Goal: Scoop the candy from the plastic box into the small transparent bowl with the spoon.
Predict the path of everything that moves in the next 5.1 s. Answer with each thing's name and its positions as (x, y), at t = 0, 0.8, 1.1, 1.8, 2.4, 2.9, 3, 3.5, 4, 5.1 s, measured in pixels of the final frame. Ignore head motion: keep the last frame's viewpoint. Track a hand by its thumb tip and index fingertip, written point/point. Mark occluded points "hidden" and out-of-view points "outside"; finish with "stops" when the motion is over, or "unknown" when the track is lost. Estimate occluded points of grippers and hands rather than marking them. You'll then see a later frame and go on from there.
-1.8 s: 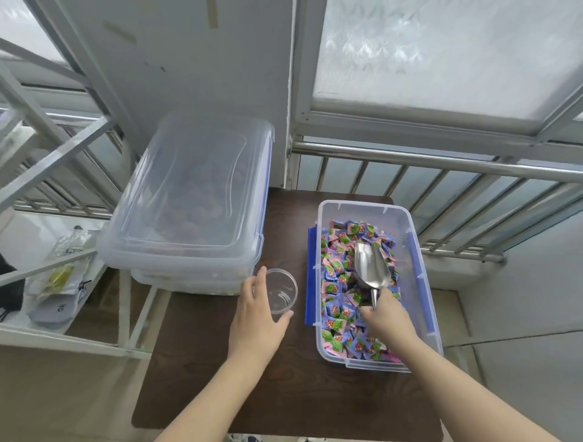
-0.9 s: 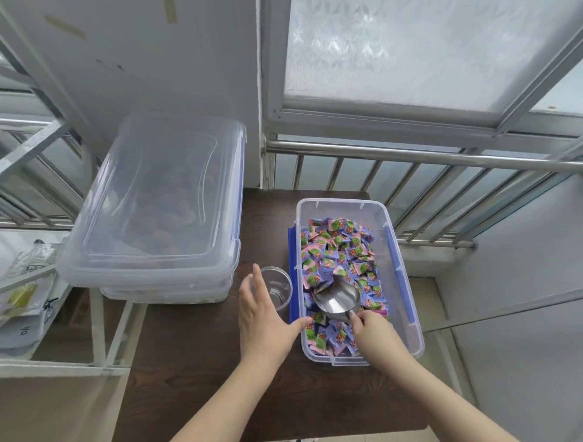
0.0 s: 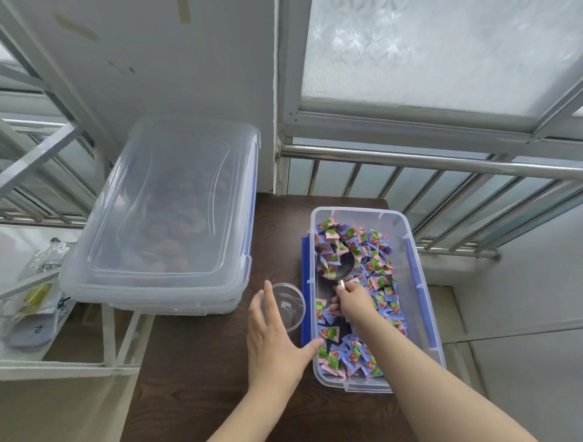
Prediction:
metal scoop: (336, 262) (365, 296) (342, 310) (326, 307) (336, 290) (368, 338) (365, 333) (348, 269) (342, 260) (344, 258)
left hand: (326, 334)/(261, 280) (300, 326)/(268, 282) (304, 323)/(275, 276) (303, 324)/(284, 276) (302, 318)/(274, 271) (324, 328)/(263, 271) (324, 330)/(262, 271) (322, 329)/(260, 271) (322, 326)/(258, 271) (316, 321)/(261, 271)
right hand: (341, 290)/(335, 289) (380, 327)/(378, 346) (373, 334)/(365, 345) (352, 299)/(374, 314) (371, 296)/(388, 317) (391, 364)/(391, 371) (393, 369)/(385, 364) (359, 291)/(354, 299) (343, 278)/(333, 285) (347, 288)/(338, 290)

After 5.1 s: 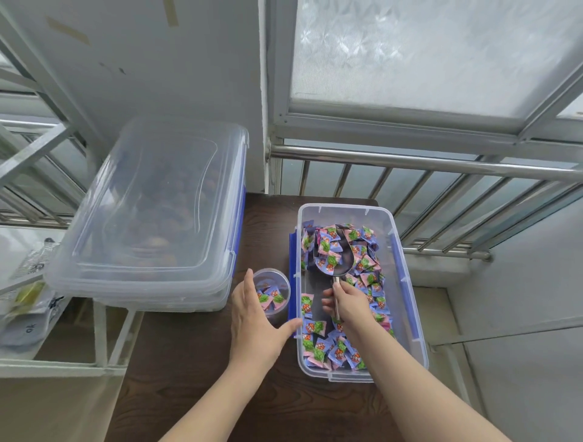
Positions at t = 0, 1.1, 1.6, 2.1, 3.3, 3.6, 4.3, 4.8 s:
metal scoop: (332, 257) (311, 294) (292, 286) (313, 264) (353, 256) (346, 259) (342, 267) (340, 280)
left hand: (301, 317)/(248, 268) (288, 312)/(267, 268) (289, 315)/(264, 269) (286, 312)/(260, 265) (307, 319)/(241, 263) (307, 318)/(241, 262) (291, 309)/(252, 263) (285, 306)/(259, 263)
right hand: (335, 286)/(326, 288) (344, 296)/(356, 314) (315, 269)/(333, 273) (343, 266)/(366, 284) (352, 274)/(344, 281) (344, 283)/(335, 288) (345, 301)/(331, 304) (359, 312)/(346, 315)

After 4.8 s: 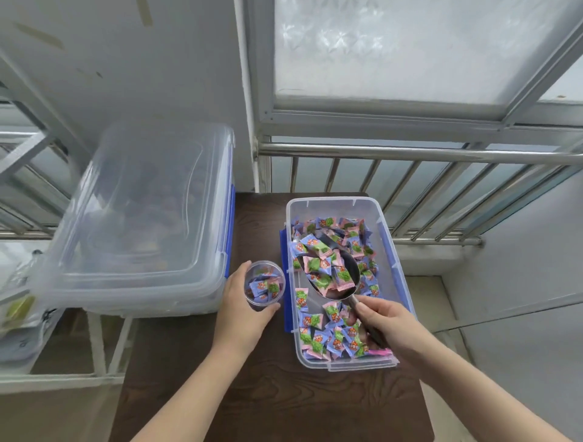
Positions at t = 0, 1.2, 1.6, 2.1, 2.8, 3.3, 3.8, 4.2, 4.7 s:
metal scoop: (333, 274) (286, 266) (329, 248) (314, 260) (308, 256) (317, 253) (290, 283) (285, 260) (287, 262)
left hand: (280, 304)/(252, 262) (278, 307)/(249, 263) (277, 305)/(240, 263) (287, 320)/(237, 264) (282, 314)/(236, 262) (274, 307)/(242, 265) stops
right hand: (353, 305)/(341, 309) (290, 257)/(315, 266) (356, 260)/(374, 292) (327, 277)/(329, 295) (317, 284)/(306, 288) (329, 289)/(317, 290) (314, 283)/(338, 310) (280, 252)/(310, 264) (298, 257)/(331, 284)

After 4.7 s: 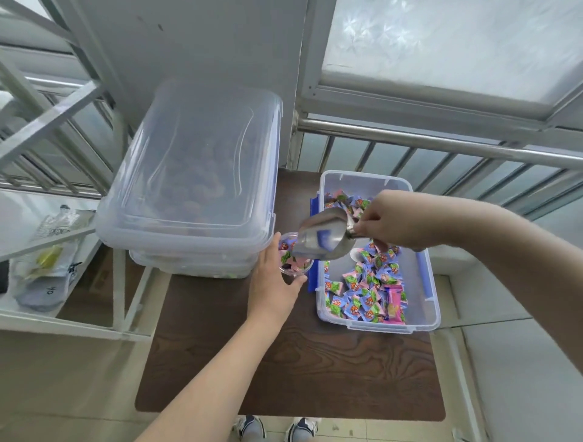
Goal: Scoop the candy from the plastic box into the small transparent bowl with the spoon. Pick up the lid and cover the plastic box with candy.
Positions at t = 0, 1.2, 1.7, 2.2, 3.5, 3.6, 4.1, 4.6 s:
metal scoop: (326, 234) (349, 243) stops
clear plastic lid: (197, 162) (197, 162) (197, 162) (206, 171) (332, 174) (358, 190) (382, 251) (371, 253)
left hand: (305, 274)/(278, 232) (307, 279)/(278, 231) (322, 255)/(313, 223) (192, 137)/(154, 109) (294, 164)/(251, 142) (326, 181)/(282, 158) (354, 246)/(321, 229) (344, 248)/(314, 231)
right hand: (351, 224)/(383, 252) (366, 259)/(377, 272) (355, 208)/(355, 211) (248, 146)/(273, 131) (378, 166)/(388, 166) (412, 182)/(413, 182) (432, 243)/(428, 239) (418, 244)/(419, 254)

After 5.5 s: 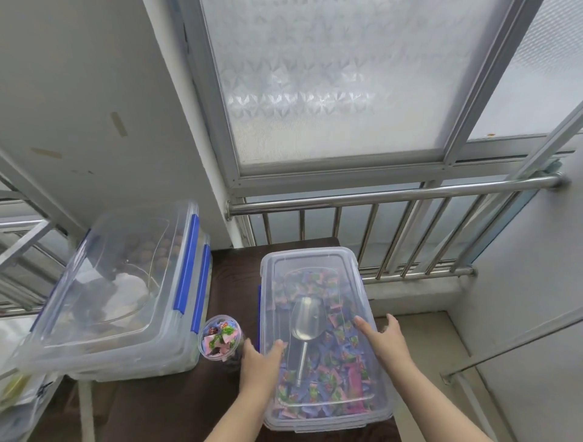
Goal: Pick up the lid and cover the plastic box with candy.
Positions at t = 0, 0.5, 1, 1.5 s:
metal scoop: (308, 320) (308, 320) (308, 320) (301, 294)
clear plastic lid: (319, 333) (318, 333) (317, 330) (308, 302)
clear plastic candy box with blue latches: (321, 343) (321, 343) (319, 340) (310, 312)
left hand: (278, 339)/(248, 339) (280, 347)/(254, 337) (273, 342)/(251, 331) (268, 311)/(246, 304)
right hand: (354, 317)/(385, 314) (357, 319)/(365, 315) (357, 315)/(372, 308) (347, 287)/(363, 283)

